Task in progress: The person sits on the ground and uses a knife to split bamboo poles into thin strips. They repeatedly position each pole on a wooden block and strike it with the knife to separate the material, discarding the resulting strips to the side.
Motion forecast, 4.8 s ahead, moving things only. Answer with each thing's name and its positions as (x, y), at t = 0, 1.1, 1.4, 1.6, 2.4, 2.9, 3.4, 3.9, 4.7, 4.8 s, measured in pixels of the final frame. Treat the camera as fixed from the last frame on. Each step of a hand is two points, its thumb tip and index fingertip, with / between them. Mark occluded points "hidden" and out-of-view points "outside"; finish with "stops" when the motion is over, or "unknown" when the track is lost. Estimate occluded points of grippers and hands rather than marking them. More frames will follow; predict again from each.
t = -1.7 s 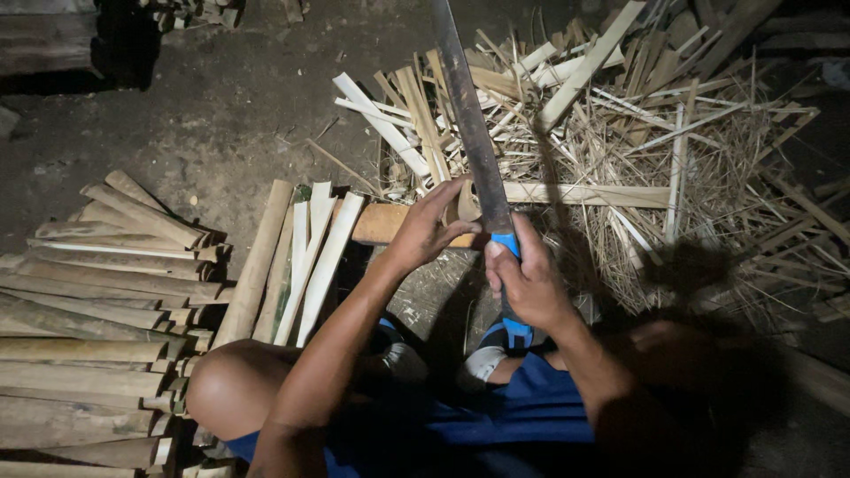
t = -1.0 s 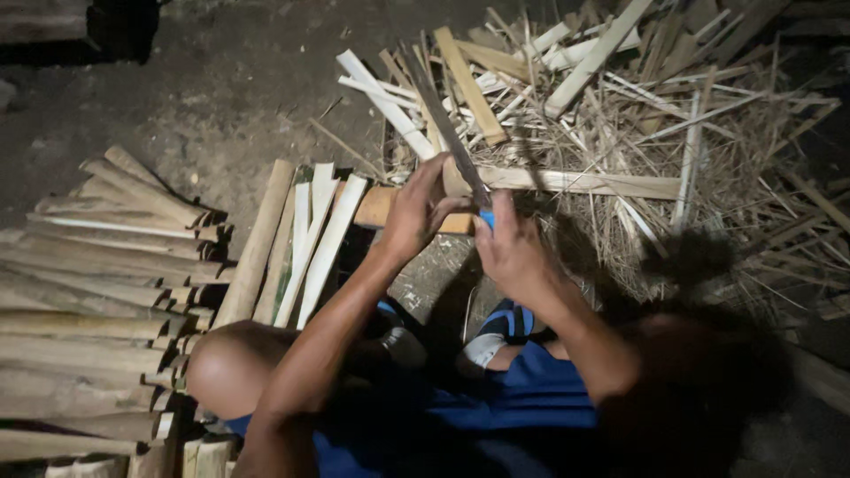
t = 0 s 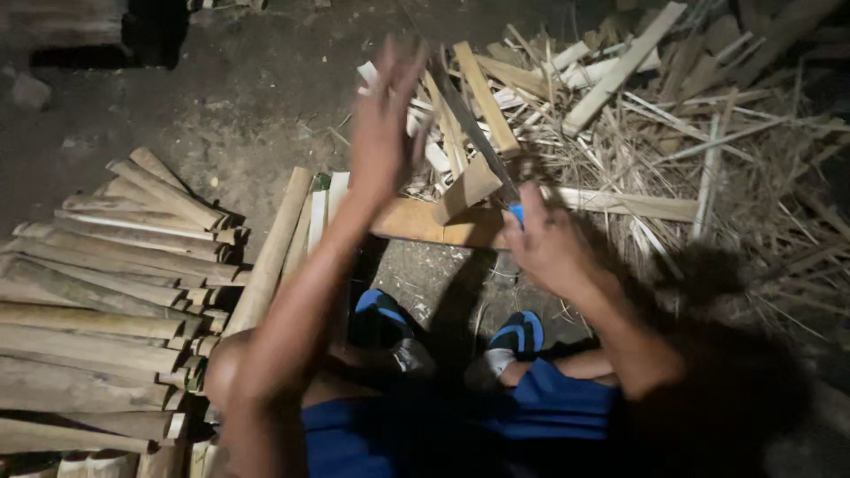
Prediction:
blue-handled machete knife: (486, 149) (454, 223) (448, 233) (444, 239) (452, 231) (465, 232) (433, 175) (427, 185) (419, 186) (414, 176)
split bamboo slat: (467, 190) (447, 146) (443, 135) (409, 170) (413, 104) (392, 171) (420, 188) (411, 184) (407, 178) (402, 173)
left hand: (433, 108)/(420, 48) (442, 116)/(453, 89) (440, 136)/(437, 104) (396, 141)/(397, 119) (412, 100)/(399, 69) (357, 130)/(352, 113) (423, 164)/(412, 160) (391, 147)/(383, 143) stops
right hand: (510, 220)/(524, 194) (458, 237)/(462, 238) (449, 246)/(459, 234) (443, 254)/(457, 242) (455, 249)/(459, 243) (476, 281)/(485, 269) (471, 254)/(468, 270) (460, 260)/(462, 262) (439, 239)/(443, 240) (441, 239)/(442, 247)

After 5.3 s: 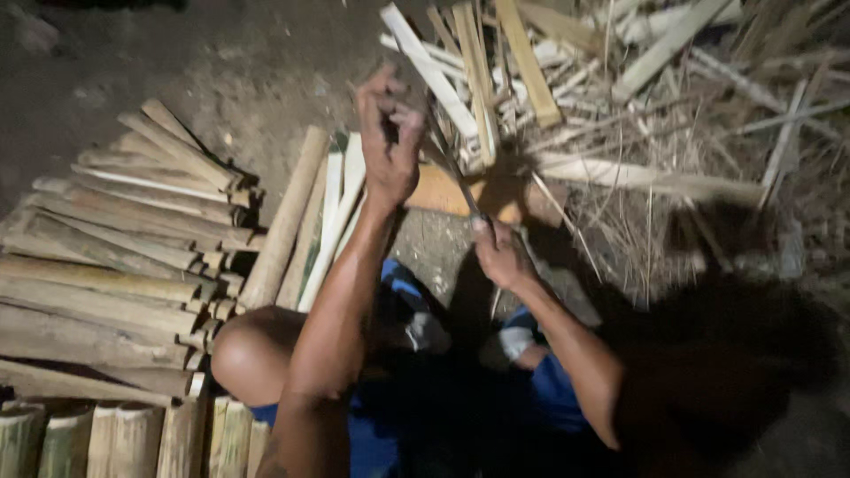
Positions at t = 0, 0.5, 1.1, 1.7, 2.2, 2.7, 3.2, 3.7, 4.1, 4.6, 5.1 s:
blue-handled machete knife: (448, 157) (484, 188) (516, 194) (483, 199) (487, 192) (461, 175) (475, 193) (450, 185) (276, 225) (251, 239) (282, 207)
split bamboo slat: (425, 137) (440, 189) (437, 101) (424, 162) (418, 157) (418, 129) (419, 127) (315, 92) (115, 233) (36, 310) (49, 324)
pale split bamboo slat: (332, 239) (332, 239) (332, 239) (332, 239) (332, 239) (332, 239) (332, 239) (332, 239) (332, 239) (332, 239) (275, 237)
left hand: (413, 113)/(401, 95) (398, 162)/(402, 133) (455, 116)/(458, 101) (357, 108)/(394, 118) (358, 102)/(384, 119) (421, 107)/(388, 88) (410, 89)/(359, 75) (357, 100)/(326, 90) (201, 234)/(172, 238) (162, 278)/(121, 288) (331, 255)/(326, 245)
right hand: (485, 228)/(486, 236) (495, 230)/(498, 236) (522, 227)/(524, 231) (480, 225)/(484, 229) (494, 232)/(498, 237) (476, 217)/(482, 218) (483, 219)/(482, 233) (467, 219)/(471, 243) (322, 252)/(337, 266) (288, 262)/(310, 266) (327, 245)/(342, 250)

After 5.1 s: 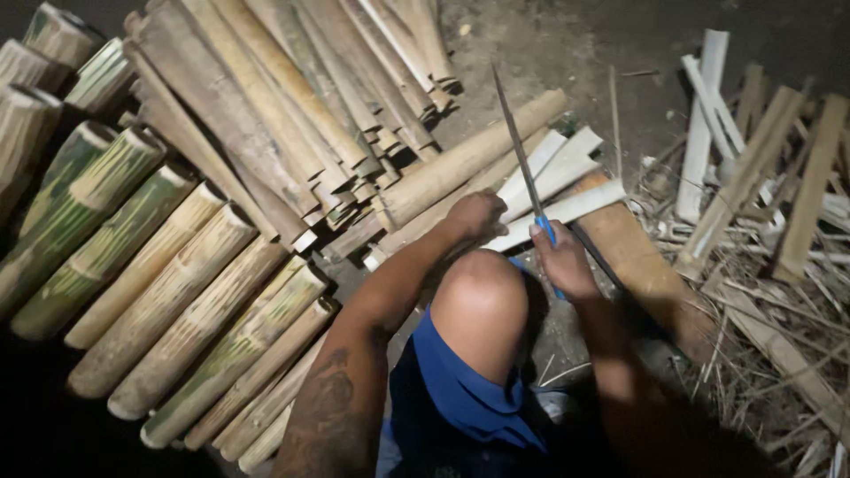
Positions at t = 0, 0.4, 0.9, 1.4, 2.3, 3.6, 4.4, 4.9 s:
blue-handled machete knife: (523, 162) (699, 209) outside outside outside outside (691, 282) (759, 300)
pale split bamboo slat: (511, 190) (587, 94) outside outside outside outside outside outside
left hand: (503, 226)/(501, 211) (574, 124)/(557, 81) (838, 345)/outside (832, 416)/outside (837, 401)/outside outside outside outside
right hand: (533, 228)/(536, 239) (659, 276)/(663, 268) outside outside outside (847, 388)/outside (671, 300)/(675, 304) (714, 306)/(748, 295)

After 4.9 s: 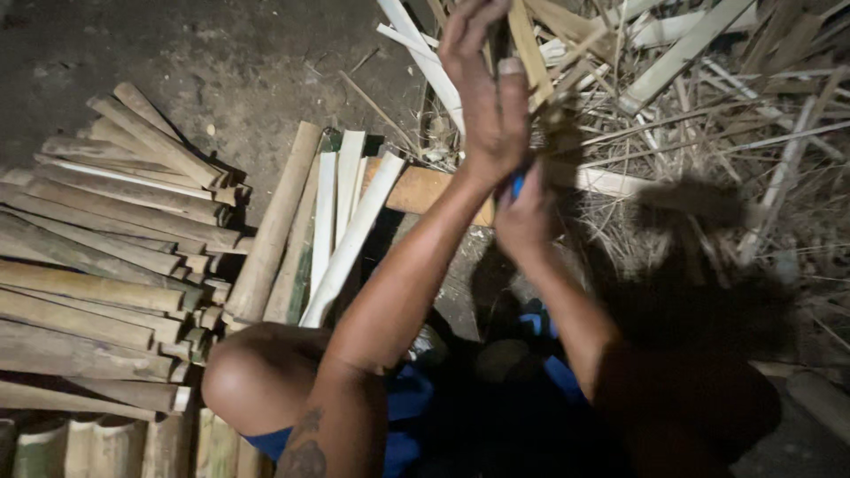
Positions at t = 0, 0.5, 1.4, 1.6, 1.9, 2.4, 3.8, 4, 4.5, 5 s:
blue-handled machete knife: (518, 173) (482, 186) (529, 202) (498, 201) (474, 181) (476, 200) (483, 212) (444, 183) (480, 205) (486, 216)
pale split bamboo slat: (497, 80) (478, 64) (438, 169) (459, 194) (460, 190) (439, 189) (434, 182) (424, 177) (459, 252) (452, 154)
left hand: (509, 68)/(496, 15) (477, 45)/outside (402, 119)/(389, 95) (450, 141)/(439, 141) (461, 161)/(449, 154) (415, 142)/(408, 138) (408, 141)/(397, 140) (416, 158)/(404, 153) (422, 200)/(422, 191) (468, 171)/(470, 151)
right hand: (496, 201)/(511, 174) (486, 220)/(492, 194) (543, 273)/(554, 253) (521, 273)/(521, 262) (498, 257)/(491, 264) (496, 258)/(499, 259) (495, 249)/(495, 255) (483, 266)/(490, 249) (491, 249)/(494, 256) (496, 257)/(497, 277)

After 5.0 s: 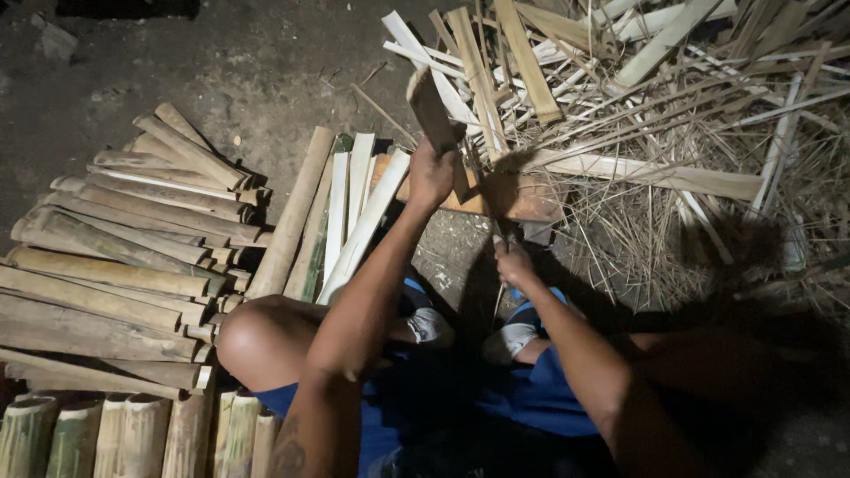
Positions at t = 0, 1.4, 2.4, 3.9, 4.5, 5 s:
blue-handled machete knife: (485, 199) (481, 207) (462, 191) (268, 229) (313, 190) (456, 140)
pale split bamboo slat: (440, 133) (414, 172) (406, 142) (108, 288) (94, 308) hidden
wide tan bamboo piece: (292, 212) (292, 212) (292, 212) (292, 212) (288, 230) (325, 90)
left hand: (455, 148)/(456, 129) (357, 116)/(374, 125) (379, 99)/(341, 89) (192, 269)/(161, 274) (280, 244)/(264, 243) (339, 116)/(280, 76)
right hand: (496, 238)/(498, 258) (489, 243)/(492, 257) (469, 229)/(469, 225) (313, 253)/(331, 257) (346, 233)/(361, 238) (472, 211)/(474, 208)

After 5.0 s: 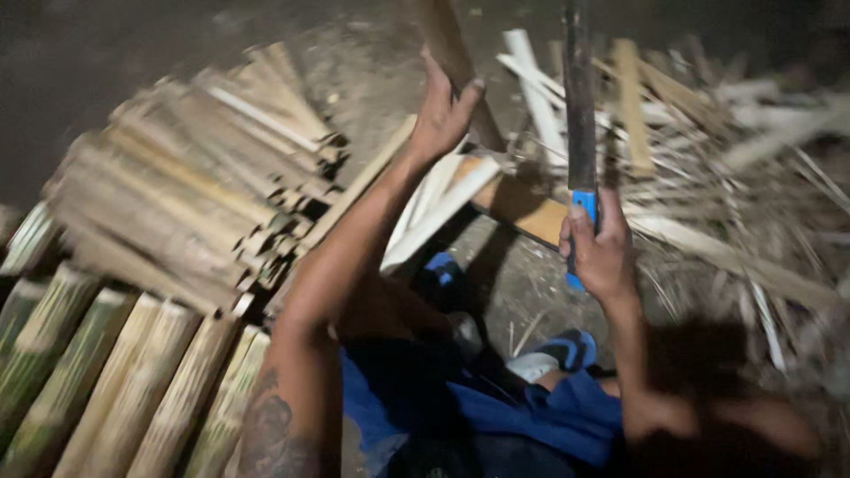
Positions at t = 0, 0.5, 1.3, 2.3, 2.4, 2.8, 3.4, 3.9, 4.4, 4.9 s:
blue-handled machete knife: (580, 139) (705, 171) (683, 151) (667, 136) (658, 116) (598, 139) (574, 155) (546, 204) (534, 197) (571, 185)
wide tan bamboo piece: (458, 66) (600, 142) (612, 186) (614, 177) (613, 176) (601, 183) (656, 144) (654, 153) (522, 88) (621, 80)
left hand: (474, 89)/(438, 39) (605, 181)/(604, 116) (613, 220)/(627, 162) (582, 156)/(573, 89) (591, 101)/(599, 39) (590, 46)/(556, 26) (578, 96)/(540, 97) (586, 93)/(592, 80) (512, 12)/(520, 12) (640, 40)/(634, 29)
right hand: (572, 206)/(571, 206) (680, 258)/(699, 223) (666, 253)/(681, 219) (685, 221)/(710, 192) (683, 214)/(703, 192) (637, 210)/(654, 218) (609, 210)/(618, 194) (553, 240)/(560, 229) (515, 251)/(521, 248) (569, 209)/(576, 203)

